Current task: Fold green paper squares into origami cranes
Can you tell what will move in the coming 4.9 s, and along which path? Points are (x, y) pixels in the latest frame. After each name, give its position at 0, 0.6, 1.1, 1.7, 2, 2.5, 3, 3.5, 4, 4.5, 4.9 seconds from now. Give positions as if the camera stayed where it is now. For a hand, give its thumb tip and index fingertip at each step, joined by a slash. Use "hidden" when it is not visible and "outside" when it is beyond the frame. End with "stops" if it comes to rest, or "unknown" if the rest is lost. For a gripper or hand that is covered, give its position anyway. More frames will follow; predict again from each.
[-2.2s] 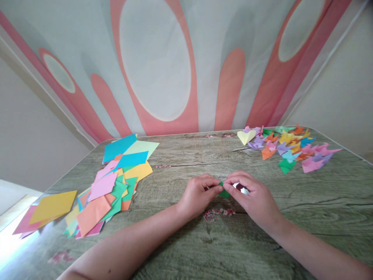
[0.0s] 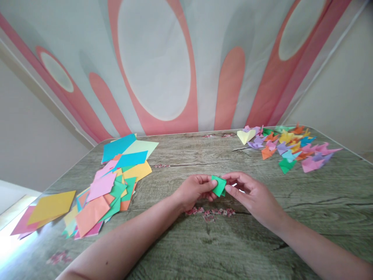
folded green origami paper: (219, 186) (221, 188) (222, 189) (222, 192) (224, 192) (223, 193) (224, 192) (223, 193) (223, 197) (224, 200) (223, 200)
left hand: (219, 183)/(218, 189) (224, 189)/(220, 190) (225, 189)/(221, 180) (223, 190)/(220, 189) (223, 190)/(220, 190) (222, 191)/(221, 192) (222, 190)/(221, 189) (222, 190)/(224, 191) (222, 192)/(224, 193) (224, 195)/(225, 196) (222, 194)/(223, 197)
right hand: (227, 187)/(223, 180) (229, 186)/(226, 182) (230, 187)/(228, 185) (227, 187)/(226, 191) (228, 188)/(227, 190) (226, 188)/(225, 190) (227, 188)/(225, 191) (227, 188)/(226, 193) (227, 190)/(227, 196) stops

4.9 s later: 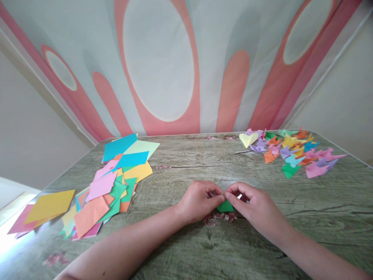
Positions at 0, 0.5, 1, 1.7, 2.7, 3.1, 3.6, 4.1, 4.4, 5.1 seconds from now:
folded green origami paper: (225, 205) (222, 197) (224, 196) (224, 187) (225, 206) (226, 206) (226, 200) (222, 192) (221, 193) (223, 197)
left hand: (225, 198)/(225, 201) (222, 193)/(220, 196) (224, 194)/(220, 196) (222, 187)/(217, 192) (227, 206)/(222, 205) (227, 205)/(218, 203) (229, 198)/(217, 201) (222, 186)/(215, 192) (224, 189)/(219, 195) (226, 192)/(224, 201)
right hand: (227, 195)/(227, 201) (223, 198)/(224, 199) (225, 194)/(235, 203) (229, 187)/(230, 195) (225, 202)/(230, 208) (225, 196)/(227, 203) (228, 192)/(228, 197) (226, 193)/(226, 192) (226, 195)/(225, 193) (228, 192)/(231, 203)

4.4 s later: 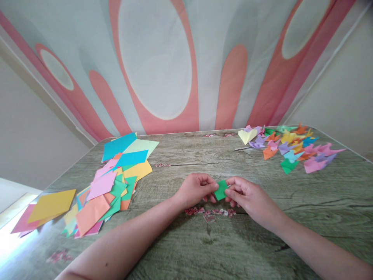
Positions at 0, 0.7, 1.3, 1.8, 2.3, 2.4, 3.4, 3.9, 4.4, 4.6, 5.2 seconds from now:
left hand: (223, 186)/(218, 191) (224, 188)/(223, 197) (222, 187)/(220, 192) (218, 184)/(216, 180) (212, 190)/(218, 177) (211, 186)/(220, 182) (212, 199)/(215, 201) (214, 202)/(217, 206) (209, 210)/(218, 208) (209, 214)/(218, 210) (207, 211)/(222, 206)
right hand: (225, 191)/(224, 189) (226, 189)/(229, 199) (225, 188)/(226, 196) (230, 184)/(223, 184) (228, 193)/(221, 193) (229, 191)/(221, 191) (227, 198)/(224, 200) (226, 198)/(223, 202) (226, 197)/(229, 204) (226, 196)/(228, 202) (224, 193)/(228, 201)

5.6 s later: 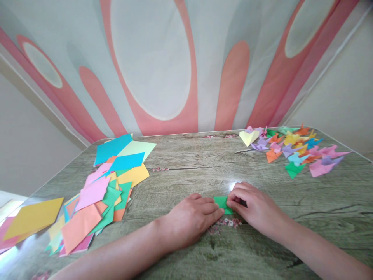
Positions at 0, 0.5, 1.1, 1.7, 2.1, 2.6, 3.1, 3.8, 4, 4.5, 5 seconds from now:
left hand: (214, 225)/(227, 216) (215, 225)/(225, 218) (214, 224)/(220, 222) (212, 216)/(222, 205) (216, 211)/(219, 215) (219, 211)/(217, 215) (218, 209)/(217, 208) (217, 208)/(224, 207) (217, 214)/(226, 213) (215, 210)/(224, 206) (218, 209)/(220, 208)
right hand: (229, 201)/(233, 209) (230, 200)/(234, 209) (233, 202)/(235, 206) (230, 206)/(233, 208) (229, 205)/(232, 208) (229, 202)/(233, 209) (229, 202)/(233, 208) (230, 202)/(232, 205) (231, 209)/(227, 212) (239, 211)/(218, 207) (238, 217)/(225, 217)

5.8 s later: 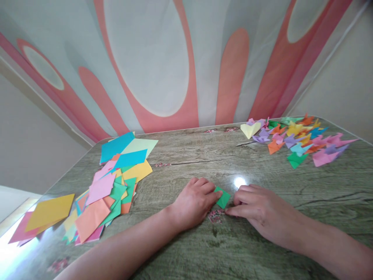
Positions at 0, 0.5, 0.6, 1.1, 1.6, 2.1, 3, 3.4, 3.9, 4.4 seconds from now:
left hand: (217, 202)/(221, 197) (216, 212)/(227, 206) (215, 213)/(227, 205) (212, 203)/(224, 198) (218, 204)/(220, 199) (219, 204)/(217, 204) (218, 200)/(215, 201) (215, 197)/(221, 196) (215, 208)/(217, 207) (220, 207)/(222, 205)
right hand: (238, 209)/(227, 215) (237, 200)/(224, 194) (237, 201)/(225, 195) (240, 198)/(224, 198) (234, 203)/(226, 204) (230, 204)/(226, 206) (225, 198)/(229, 204) (225, 197)/(229, 203) (226, 198)/(229, 202) (229, 193)/(227, 196)

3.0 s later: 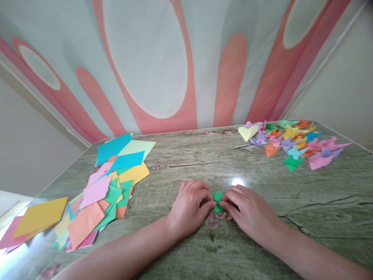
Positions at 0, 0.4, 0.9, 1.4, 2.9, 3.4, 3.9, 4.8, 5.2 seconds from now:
left hand: (216, 204)/(213, 205) (213, 201)/(219, 200) (213, 213)/(215, 212) (218, 211)/(220, 209) (213, 215)/(220, 204) (212, 213)/(220, 205) (209, 212)/(217, 207) stops
right hand: (223, 202)/(227, 208) (223, 201)/(227, 207) (224, 202)/(227, 206) (227, 197)/(224, 200) (225, 201)/(223, 204) (229, 200)/(222, 202) (225, 198)/(222, 202) (225, 199)/(223, 204) (224, 200)/(223, 205)

